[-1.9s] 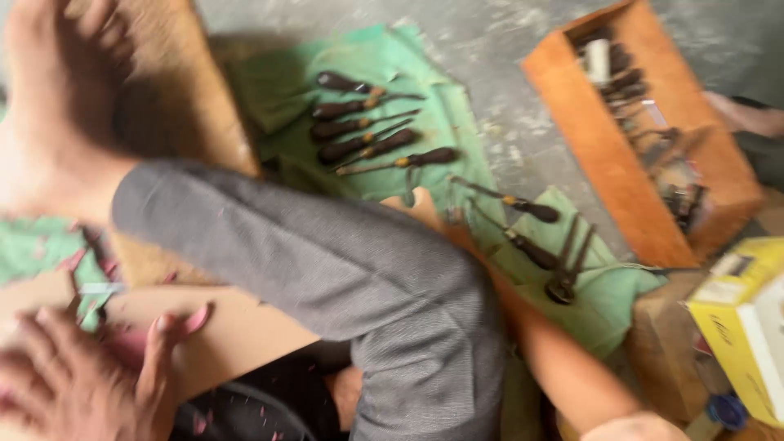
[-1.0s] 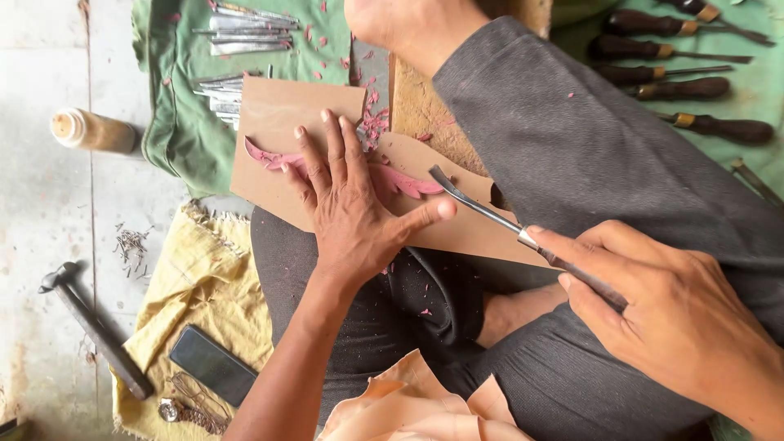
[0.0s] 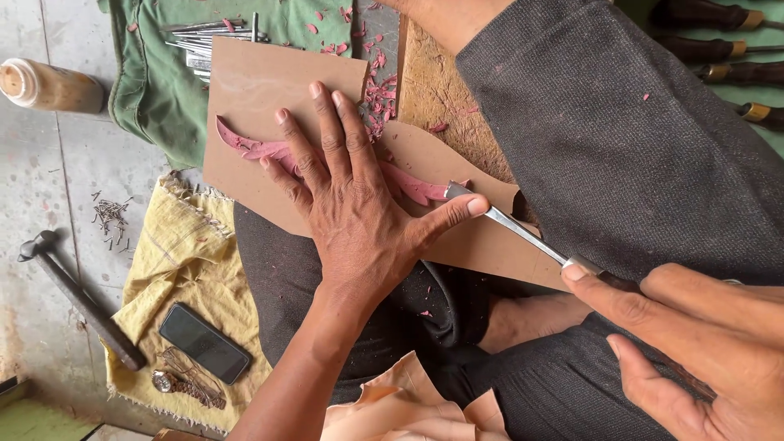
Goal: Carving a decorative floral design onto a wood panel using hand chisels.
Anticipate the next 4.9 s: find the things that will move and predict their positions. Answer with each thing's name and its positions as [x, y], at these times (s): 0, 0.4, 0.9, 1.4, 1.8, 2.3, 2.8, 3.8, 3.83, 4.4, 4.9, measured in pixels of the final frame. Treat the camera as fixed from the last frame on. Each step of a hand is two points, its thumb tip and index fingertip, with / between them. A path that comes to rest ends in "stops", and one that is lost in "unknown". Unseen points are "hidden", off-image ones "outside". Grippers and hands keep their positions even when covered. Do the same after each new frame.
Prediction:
bent chisel with dark handle and silver ferrule: [572, 266] [554, 261] [565, 267] [572, 269] [562, 267] [542, 257] [571, 272] [548, 266] [548, 267] [539, 263] [542, 258]
left hand: [482, 213]/[337, 102] [475, 206]/[341, 101] [482, 205]/[332, 100] [483, 210]/[335, 102] [480, 206]/[342, 101] [466, 192]/[347, 101] [487, 214]/[336, 103] [471, 204]/[349, 105] [471, 204]/[349, 105] stops
right hand: [627, 338]/[588, 276] [604, 334]/[568, 279] [615, 323]/[582, 258] [621, 355]/[596, 281] [604, 344]/[579, 274] [581, 334]/[548, 266] [619, 359]/[589, 283] [579, 351]/[547, 272] [578, 352]/[545, 271] [574, 353]/[540, 279] [583, 330]/[548, 269]

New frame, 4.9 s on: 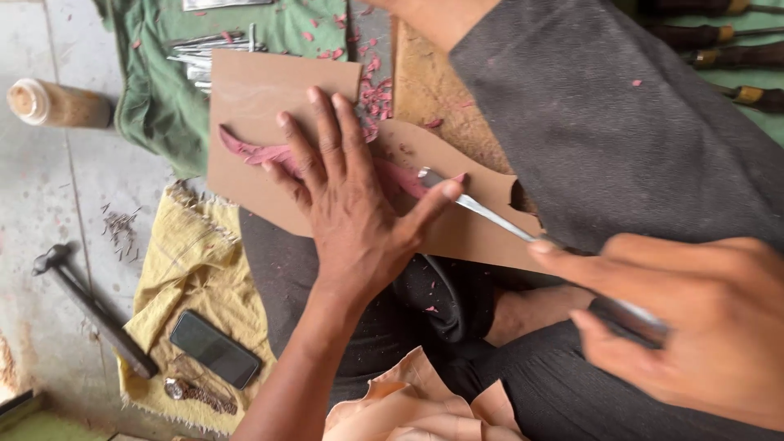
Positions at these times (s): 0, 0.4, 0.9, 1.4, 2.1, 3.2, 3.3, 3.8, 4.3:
bent chisel with dark handle and silver ferrule: [539, 243] [551, 247] [535, 243] [549, 248] [521, 239] [585, 226] [593, 224] [596, 230] [567, 246]
left hand: [461, 189]/[336, 100] [466, 192]/[342, 99] [459, 189]/[343, 102] [465, 194]/[345, 102] [443, 180]/[351, 101] [475, 211]/[336, 105] [477, 207]/[335, 104] [477, 213]/[339, 106] [467, 203]/[345, 104]
right hand: [584, 313]/[545, 253] [600, 320]/[552, 250] [573, 324]/[534, 249] [596, 326]/[546, 249] [560, 318]/[519, 250] [643, 256]/[596, 222] [651, 256]/[601, 219] [652, 266]/[607, 233] [611, 290]/[572, 244]

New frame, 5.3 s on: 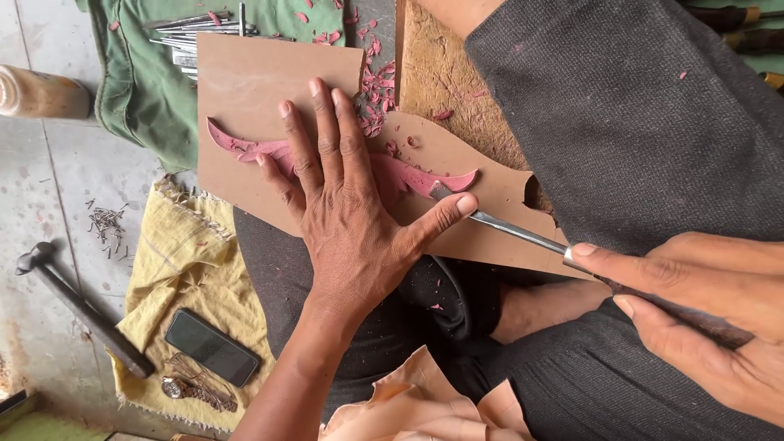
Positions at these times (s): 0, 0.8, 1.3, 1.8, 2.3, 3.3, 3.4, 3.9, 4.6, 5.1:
bent chisel with dark handle and silver ferrule: [576, 255] [522, 236] [575, 252] [547, 239] [587, 254] [563, 262] [566, 262] [546, 258] [551, 264] [556, 265]
left hand: [474, 211]/[337, 98] [434, 179]/[343, 103] [481, 209]/[339, 101] [458, 187]/[347, 100] [485, 209]/[338, 102] [479, 204]/[331, 108] [480, 204]/[330, 106] [469, 198]/[336, 102] [472, 201]/[336, 102] [474, 205]/[331, 102]
right hand: [622, 301]/[588, 256] [565, 300]/[530, 243] [624, 299]/[590, 258] [587, 290]/[557, 244] [638, 300]/[602, 261] [617, 335]/[580, 270] [614, 334]/[583, 272] [597, 333]/[563, 267] [595, 353]/[563, 275] [604, 345]/[568, 272]

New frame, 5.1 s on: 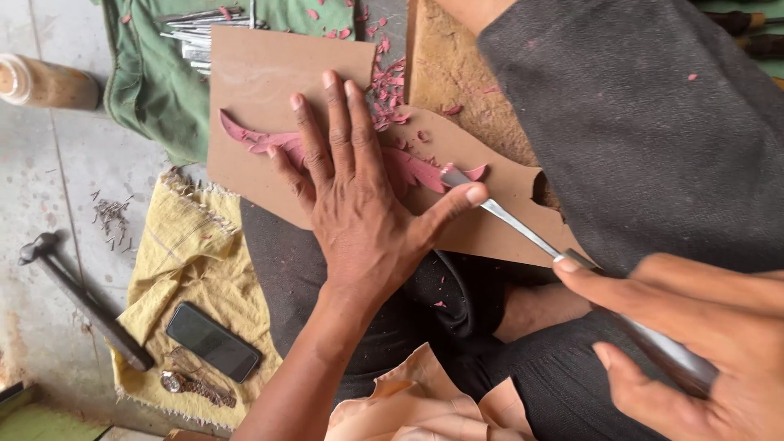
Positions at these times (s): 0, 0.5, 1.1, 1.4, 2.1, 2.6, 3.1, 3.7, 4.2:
bent chisel with dark handle and silver ferrule: [565, 260] [556, 259] [567, 257] [554, 255] [603, 177] [569, 250] [571, 247] [555, 238] [562, 245]
left hand: [485, 196]/[348, 89] [482, 193]/[352, 92] [482, 192]/[355, 90] [476, 189]/[359, 91] [416, 148]/[354, 85] [485, 211]/[349, 92] [482, 201]/[353, 91] [466, 188]/[365, 89] [473, 195]/[362, 88]
right hand: [610, 340]/[577, 266] [599, 353]/[570, 272] [609, 340]/[570, 257] [600, 345]/[561, 263] [642, 241]/[613, 175] [615, 299]/[585, 249] [614, 293]/[584, 250] [601, 297]/[572, 247] [603, 297]/[570, 249]

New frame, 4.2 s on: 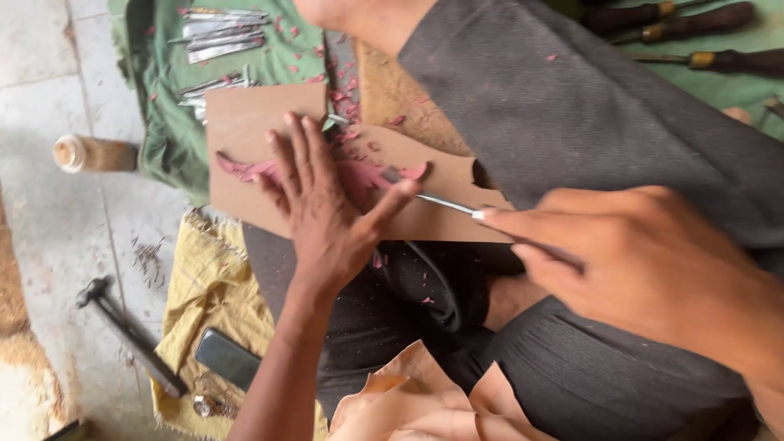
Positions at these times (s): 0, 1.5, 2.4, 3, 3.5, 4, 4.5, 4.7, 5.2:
bent chisel with dark handle and silver ferrule: [481, 216] [467, 211] [489, 212] [468, 213] [481, 211] [454, 207] [487, 208] [486, 208] [478, 205]
left hand: [414, 190]/[306, 117] [391, 173]/[305, 120] [396, 203]/[283, 117] [400, 185]/[279, 117] [400, 186]/[283, 115] [388, 180]/[292, 115] [401, 186]/[288, 116] stops
right hand: [525, 255]/[488, 218] [511, 256]/[475, 214] [519, 245]/[499, 200] [503, 250]/[476, 206] [523, 242]/[490, 208] [502, 252]/[467, 215] [528, 236]/[494, 206] [526, 236]/[493, 205] [525, 242]/[485, 209]

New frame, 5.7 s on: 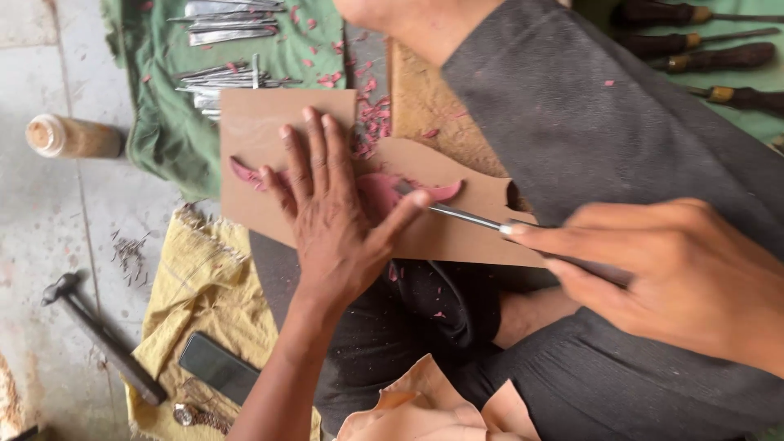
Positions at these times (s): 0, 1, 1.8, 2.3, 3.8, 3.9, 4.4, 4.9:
bent chisel with dark handle and silver ferrule: [510, 230] [577, 242] [557, 235] [586, 242] [571, 250] [550, 243] [570, 230] [567, 224]
left hand: [429, 200]/[324, 121] [395, 178]/[319, 120] [448, 214]/[328, 119] [451, 218]/[326, 120] [451, 218]/[329, 123] [447, 221]/[330, 123] [446, 215]/[328, 125] [462, 199]/[311, 130]
right hand: [562, 275]/[520, 234] [622, 279]/[592, 241] [600, 277]/[565, 241] [633, 280]/[593, 251] [612, 299]/[575, 255] [597, 292]/[554, 246] [619, 272]/[584, 233] [619, 273]/[575, 225]

